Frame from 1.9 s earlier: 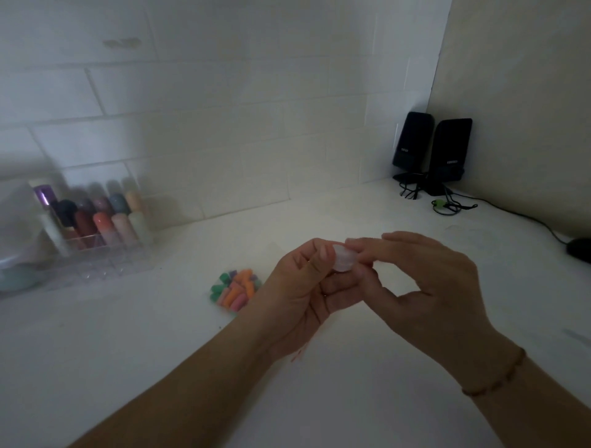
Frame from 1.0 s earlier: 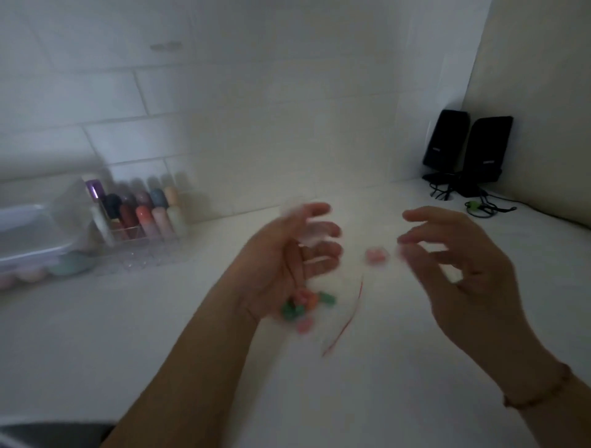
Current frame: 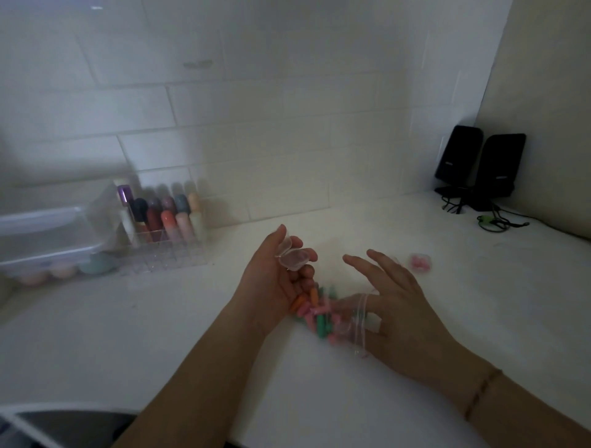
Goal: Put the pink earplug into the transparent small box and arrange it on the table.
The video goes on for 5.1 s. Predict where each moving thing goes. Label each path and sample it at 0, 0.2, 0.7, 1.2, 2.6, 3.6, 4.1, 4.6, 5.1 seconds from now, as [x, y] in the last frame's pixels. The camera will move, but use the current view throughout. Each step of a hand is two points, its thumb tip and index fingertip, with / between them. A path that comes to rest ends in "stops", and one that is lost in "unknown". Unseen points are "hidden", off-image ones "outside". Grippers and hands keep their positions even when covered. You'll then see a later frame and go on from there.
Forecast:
small transparent box: [293, 257] [294, 254] [349, 275] [330, 264] [316, 259] [347, 279] [348, 282] [359, 286] [380, 275]
zip bag of colorful earplugs: [325, 316] [328, 314] [345, 326] stops
pink earplug: hidden hidden [365, 266] [329, 275] [316, 270] [349, 290] [347, 295] [353, 288] [374, 277]
pink earplug: hidden hidden hidden hidden [393, 285] [362, 290] [358, 292] [363, 288] [382, 275]
left hand: [290, 227]/[299, 248] [291, 227]/[302, 244] [351, 249]/[367, 270] [324, 240]/[345, 256] [308, 235]/[327, 252] [348, 252]/[382, 268] [344, 247]/[387, 271] [374, 292]/[346, 218] [391, 295]/[380, 248]
right hand: [337, 329]/[330, 314] [353, 321]/[345, 315] [373, 271]/[371, 265] [389, 278]/[387, 272] [383, 303]/[396, 289] [366, 290]/[360, 289] [366, 290]/[359, 284] [364, 284]/[362, 296] [394, 269]/[382, 277]

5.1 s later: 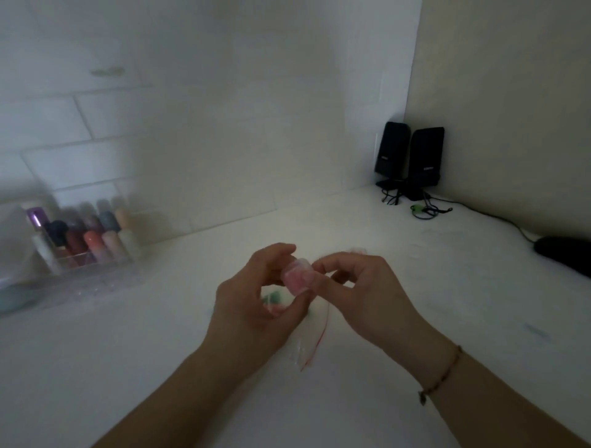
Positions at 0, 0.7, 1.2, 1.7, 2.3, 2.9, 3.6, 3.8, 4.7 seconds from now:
small transparent box: [298, 276] [379, 254] [370, 258] [359, 258] stops
small transparent box: hidden hidden hidden [388, 249] [296, 274] [297, 267] [308, 273] [262, 258] [220, 264]
zip bag of colorful earplugs: [291, 319] [291, 319] [291, 319] [291, 319] [291, 319] [291, 319] [291, 319] [291, 319] [269, 323]
left hand: [315, 294]/[298, 249] [387, 256]/[381, 242] [364, 260]/[375, 249] [322, 228]/[327, 230] [288, 268]/[314, 263] [284, 262]/[323, 265] [309, 288]/[320, 275] [266, 266]/[286, 253] [220, 243]/[236, 260]
right hand: [304, 270]/[304, 278] [471, 202]/[463, 217] [409, 253]/[419, 250] [375, 254]/[382, 238] [298, 285]/[304, 268] [315, 270]/[310, 249] [320, 262]/[320, 262] [322, 259]/[317, 244] [286, 325]/[278, 318]

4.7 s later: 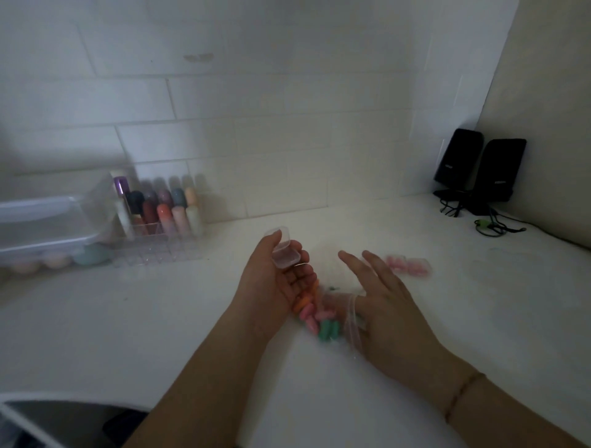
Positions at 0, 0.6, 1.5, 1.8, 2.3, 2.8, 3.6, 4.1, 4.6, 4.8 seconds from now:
small transparent box: [284, 251] [317, 253] [347, 262] [306, 246] [292, 241] [319, 252] [336, 264] [348, 273] [352, 277] [355, 279]
zip bag of colorful earplugs: [324, 317] [351, 321] [351, 321] [351, 321] [351, 321] [344, 318] [372, 339] stops
pink earplug: hidden [412, 275] [326, 261] [305, 258] [292, 239] [300, 255] [319, 264] [330, 270] [337, 274] [340, 277]
pink earplug: hidden hidden hidden hidden hidden hidden [418, 263] [406, 262] [367, 278] [366, 286]
left hand: [286, 231]/[300, 250] [304, 224]/[334, 254] [335, 244]/[373, 268] [290, 226]/[322, 247] [306, 244]/[306, 243] [329, 269]/[335, 257] [323, 234]/[359, 269] [336, 247]/[370, 278] [343, 249]/[381, 278] [348, 251]/[383, 280]
right hand: [340, 322]/[331, 314] [410, 287]/[417, 276] [357, 311]/[342, 286] [395, 279]/[402, 291] [402, 336]/[396, 338] [357, 317]/[347, 308] [423, 268]/[414, 265] [415, 276]/[398, 254] [361, 285]/[358, 272] [356, 291]/[354, 278]

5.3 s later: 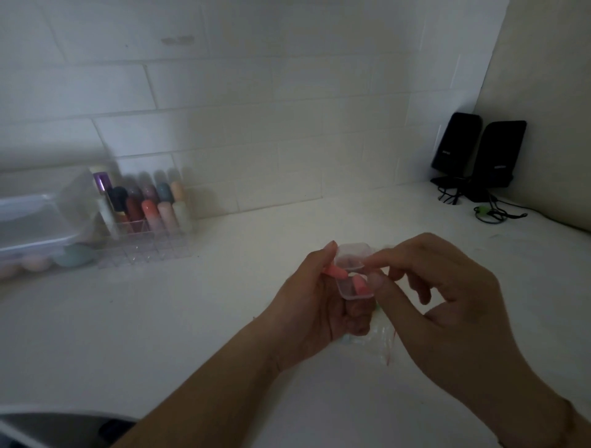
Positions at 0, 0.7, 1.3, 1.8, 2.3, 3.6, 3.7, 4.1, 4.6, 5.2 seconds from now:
small transparent box: [355, 275] [359, 264] [352, 268] [352, 273] [364, 278] [445, 260] stops
small transparent box: hidden hidden hidden hidden hidden [481, 267] [481, 267] [445, 235] [374, 273] [368, 267]
pink earplug: [336, 272] [346, 275] [352, 290] [347, 280] [360, 280] hidden hidden hidden hidden hidden
pink earplug: [360, 285] hidden hidden [360, 278] [372, 279] hidden hidden hidden hidden hidden
left hand: [345, 246]/[383, 269] [345, 247]/[380, 254] [349, 246]/[372, 258] [348, 258]/[381, 261] [369, 277]/[360, 241] [393, 338]/[391, 291] [392, 332]/[390, 290] [367, 272]/[371, 270] [375, 269]/[380, 256] [360, 253]/[386, 265]
right hand: [369, 276]/[358, 263] [349, 272]/[348, 265] [365, 278]/[336, 276] [388, 274]/[367, 257] [364, 270]/[362, 278] [475, 271]/[475, 243] [475, 273]/[470, 250] [448, 238]/[445, 213] [367, 280]/[372, 254] [393, 265]/[393, 271]

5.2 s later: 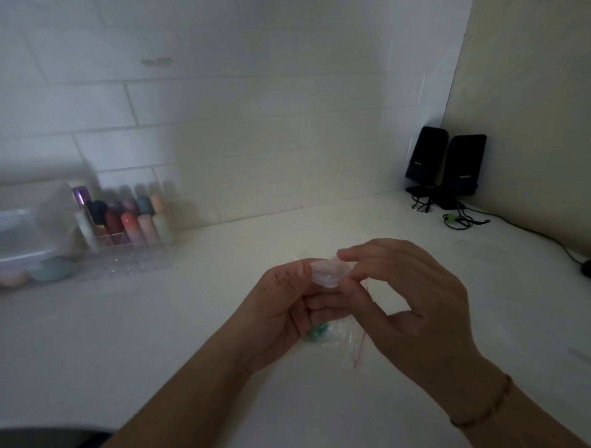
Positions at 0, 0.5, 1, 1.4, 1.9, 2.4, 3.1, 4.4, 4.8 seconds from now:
small transparent box: [330, 272] [330, 271] [253, 243] [234, 250] [255, 240] [267, 239] [329, 275] [269, 244] [270, 243]
zip bag of colorful earplugs: [325, 333] [325, 333] [325, 333] [298, 310] [299, 310] [308, 311] stops
pink earplug: hidden hidden hidden hidden hidden [370, 303] [323, 277] [269, 250] [269, 249]
left hand: [320, 259]/[348, 271] [325, 266]/[349, 271] [240, 228]/[270, 242] [215, 245]/[249, 246] [239, 237]/[270, 240] [255, 234]/[283, 236] [313, 260]/[344, 270] [256, 242]/[287, 243] [258, 239]/[290, 245]
right hand: [350, 269]/[351, 276] [356, 258]/[350, 270] [378, 266]/[380, 277] [333, 308]/[308, 289] [314, 320]/[309, 307] [361, 313]/[371, 302] [335, 280]/[324, 276] [318, 321]/[308, 310] [326, 313]/[332, 309]

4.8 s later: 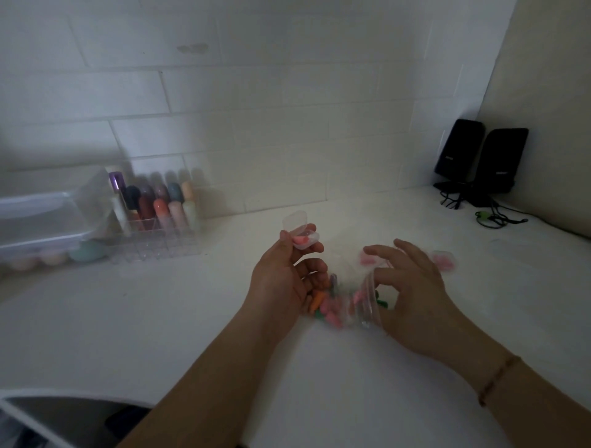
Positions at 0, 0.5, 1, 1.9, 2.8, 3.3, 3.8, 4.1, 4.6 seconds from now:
small transparent box: [302, 234] [301, 233] [313, 235] [368, 272] [368, 280] [427, 251] [474, 262] stops
small transparent box: hidden hidden hidden hidden hidden hidden hidden [522, 289] [467, 269]
zip bag of colorful earplugs: [340, 305] [346, 307] [371, 323] stops
pink earplug: [300, 240] [300, 239] [310, 242] [360, 276] [361, 285] [419, 253] hidden hidden hidden
pink earplug: hidden hidden [394, 294] [378, 273] [372, 281] [428, 252] hidden hidden hidden
left hand: [289, 229]/[321, 237] [290, 229]/[322, 235] [304, 233]/[330, 232] [351, 254]/[387, 261] [370, 288]/[362, 233] [435, 266]/[428, 234] [484, 257]/[474, 252] [494, 247]/[482, 228] [395, 259]/[399, 264]
right hand: [356, 307]/[363, 302] [371, 315]/[362, 294] [383, 307]/[392, 294] [376, 286]/[381, 280] [371, 277]/[366, 272] [431, 249]/[440, 247] outside [542, 290]/[507, 270] [451, 285]/[453, 257]

